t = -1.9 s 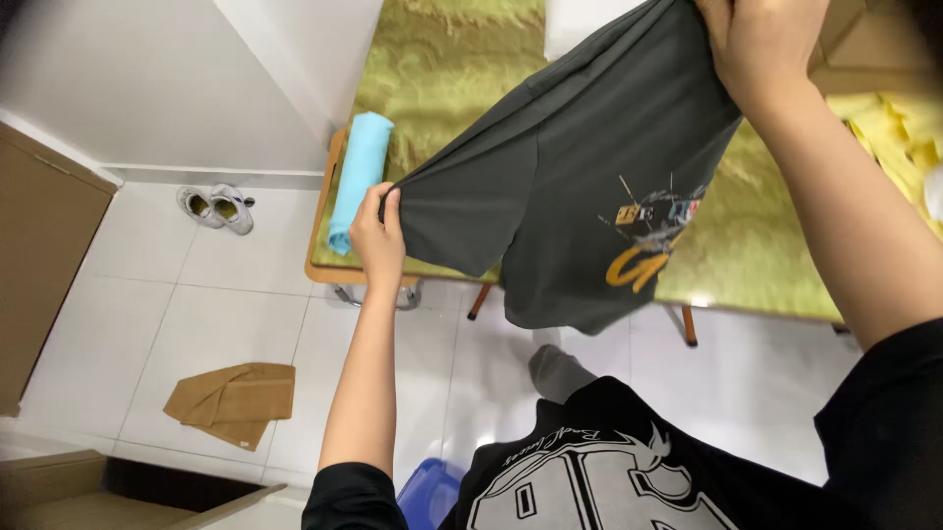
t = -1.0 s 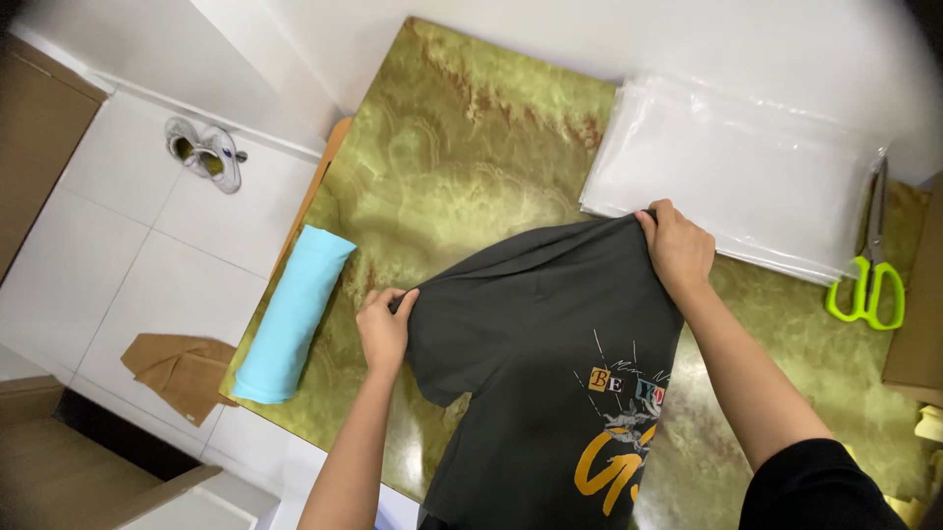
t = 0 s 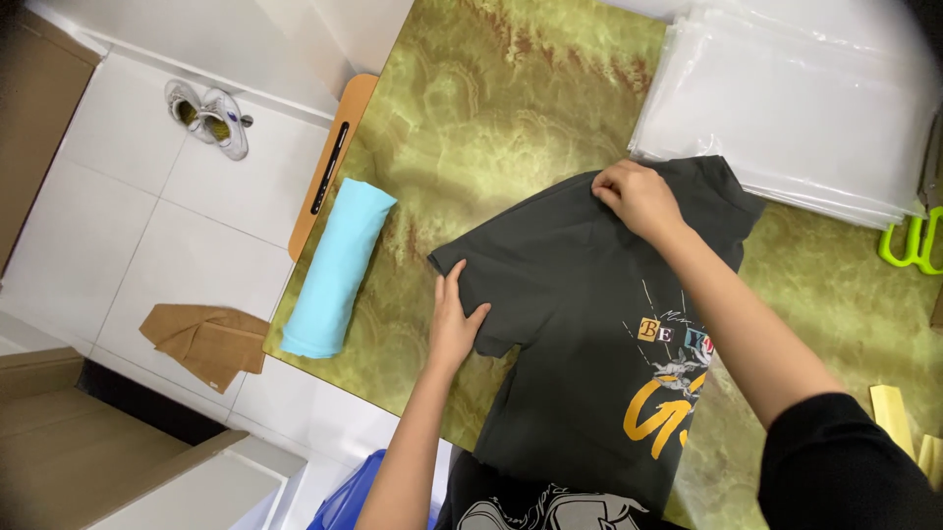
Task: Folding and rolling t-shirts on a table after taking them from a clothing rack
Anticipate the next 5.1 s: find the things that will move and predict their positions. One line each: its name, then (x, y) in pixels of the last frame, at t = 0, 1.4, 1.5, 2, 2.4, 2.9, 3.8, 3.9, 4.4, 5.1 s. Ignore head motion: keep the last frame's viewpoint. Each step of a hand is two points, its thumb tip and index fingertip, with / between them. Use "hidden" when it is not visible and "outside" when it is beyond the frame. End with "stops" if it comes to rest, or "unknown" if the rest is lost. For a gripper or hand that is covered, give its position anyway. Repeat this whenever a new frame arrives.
dark gray printed t-shirt: (597, 331) (626, 347) (623, 349) (626, 350) (623, 339) (622, 325) (631, 332) (632, 332) (625, 337) (622, 349)
left hand: (488, 303)/(463, 256) (543, 382)/(523, 317) (534, 367)/(527, 319) (542, 351)/(539, 322) (514, 340)/(527, 308) (577, 212)/(581, 205) (594, 193)/(604, 197) (596, 201)/(598, 203) (597, 212)/(612, 177) (590, 240)/(597, 226)
right hand: (597, 193)/(598, 187) (615, 335)/(609, 322) (606, 338)/(603, 319) (626, 340)/(623, 315) (666, 384)/(671, 358) (760, 223)/(775, 209) (732, 257)/(730, 241) (730, 260)/(730, 247) (711, 251)/(725, 225) (705, 274)/(713, 278)

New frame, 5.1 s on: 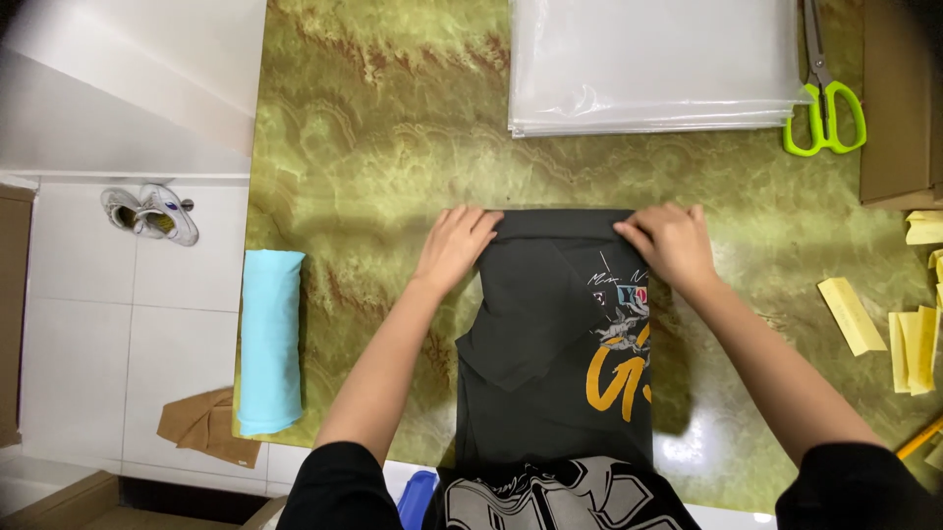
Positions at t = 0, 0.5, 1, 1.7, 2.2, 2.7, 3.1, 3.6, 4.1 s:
dark gray printed t-shirt: (560, 327) (559, 337) (557, 351) (555, 372) (557, 372) (551, 408) (550, 411) (556, 380) (555, 387)
left hand: (495, 233)/(497, 217) (484, 250)/(490, 230) (492, 271)/(489, 245) (478, 320)/(484, 313) (490, 308)/(503, 274) (482, 366)/(493, 355) (490, 375)/(488, 377) (496, 325)/(495, 300) (492, 324)/(494, 322)
right hand: (618, 228)/(628, 228) (638, 250)/(644, 228) (619, 271)/(641, 264) (617, 330)/(631, 321) (619, 319)/(622, 291) (630, 372)/(623, 360) (614, 387)/(624, 344) (612, 331)/(622, 306) (631, 337)/(627, 327)

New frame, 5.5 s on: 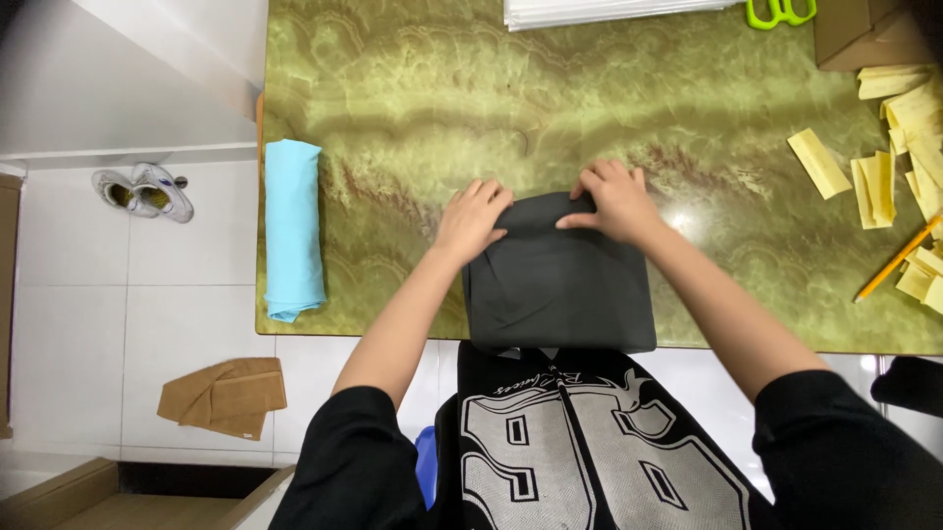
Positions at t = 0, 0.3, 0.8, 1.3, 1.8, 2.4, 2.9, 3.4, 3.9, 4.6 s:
dark gray printed t-shirt: (557, 262) (558, 274) (554, 263) (544, 281) (540, 248) (533, 270) (549, 232) (554, 262) (546, 239) (522, 224)
left hand: (500, 235)/(508, 206) (501, 264)/(508, 240) (506, 236)/(497, 192) (500, 270)/(502, 245) (506, 228)/(494, 205) (486, 241)/(493, 228) (497, 232)/(496, 188) (511, 269)/(508, 235) (509, 269)/(496, 225) (481, 287)/(503, 256)
right hand: (563, 228)/(579, 199) (573, 240)/(573, 208) (579, 211)/(569, 183) (574, 257)/(575, 227) (576, 209)/(582, 179) (589, 243)/(595, 212) (600, 206)/(609, 176) (598, 258)/(611, 241) (594, 232)/(599, 200) (561, 237)/(558, 181)

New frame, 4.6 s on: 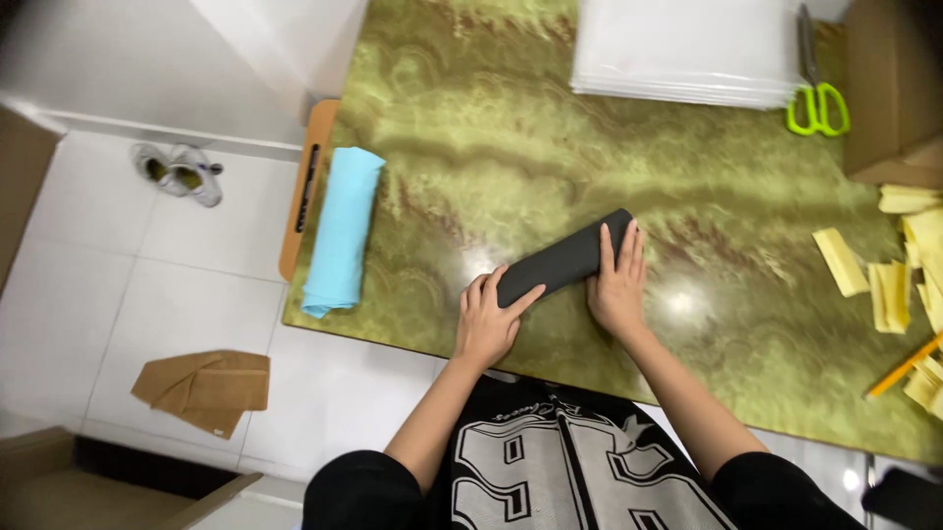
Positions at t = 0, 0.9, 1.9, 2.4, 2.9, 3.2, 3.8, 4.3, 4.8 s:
dark gray printed t-shirt: (563, 259) (389, 227) hidden hidden hidden hidden hidden hidden hidden
left hand: (514, 312)/(542, 285) (402, 291)/(405, 268) outside outside unknown
right hand: (595, 278)/(603, 226) (528, 289)/(530, 258) outside outside unknown

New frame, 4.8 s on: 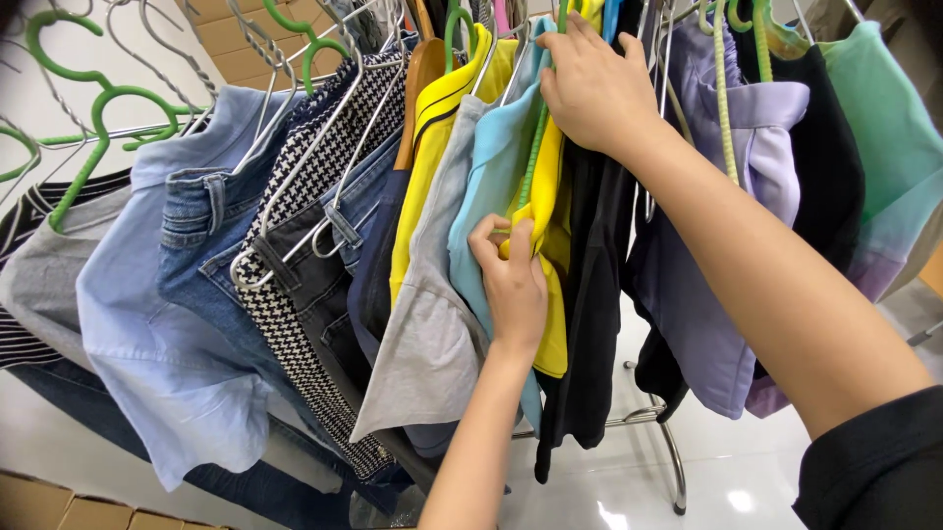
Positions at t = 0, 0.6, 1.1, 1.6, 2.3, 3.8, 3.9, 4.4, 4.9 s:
yellow polo shirt with black trim: (547, 250) (546, 251) (566, 311) (584, 368) (623, 469) outside outside outside outside
green plastic hanger: (545, 103) (533, 113) (569, 115) (571, 145) hidden hidden hidden hidden hidden
left hand: (519, 258)/(531, 224) (572, 246)/(552, 238) (562, 226)/(558, 237) (592, 304)/(576, 311) (670, 460)/(673, 496) outside outside outside outside
right hand: (548, 67)/(543, 42) (545, 28)/(526, 51) (555, 21)/(538, 54) unknown

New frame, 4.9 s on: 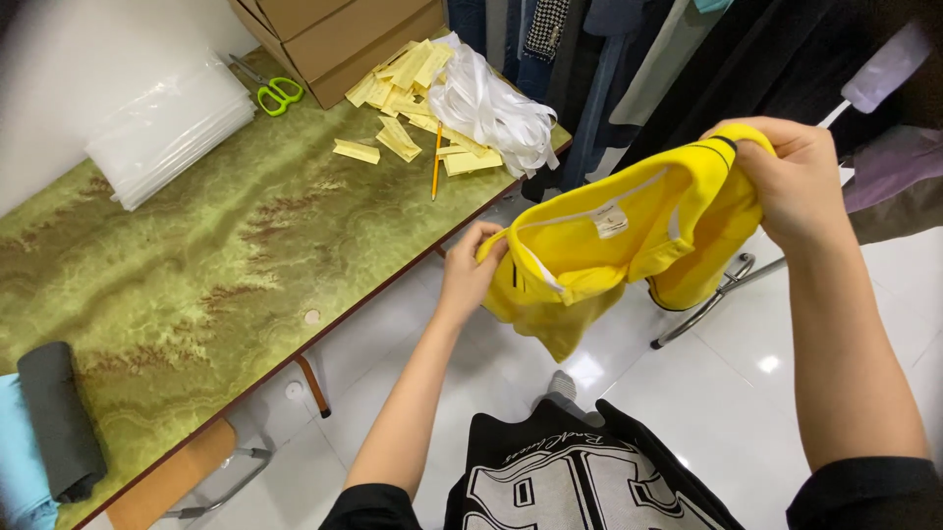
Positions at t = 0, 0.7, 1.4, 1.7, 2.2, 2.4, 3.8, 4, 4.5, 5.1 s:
yellow polo shirt with black trim: (619, 243) (585, 275) (545, 283) (528, 291) (517, 299) (513, 295) (527, 234) (535, 229) (530, 241) (510, 266)
left hand: (507, 241)/(507, 240) (505, 230)/(484, 255) (531, 236)/(537, 263) (531, 252)/(533, 268) (519, 253)/(528, 238) (520, 254)/(529, 238) (473, 273)/(468, 253) (481, 285)/(481, 263) (413, 270)/(416, 261) (397, 303)/(399, 293)
right hand: (732, 152)/(708, 143) (655, 184)/(649, 191) (540, 256)/(543, 259) (533, 257)/(518, 262) (542, 258)/(526, 238) (543, 240)/(539, 207) (541, 189)/(549, 165) (555, 181)/(563, 155) (597, 166)/(612, 150) (579, 202)/(590, 184)

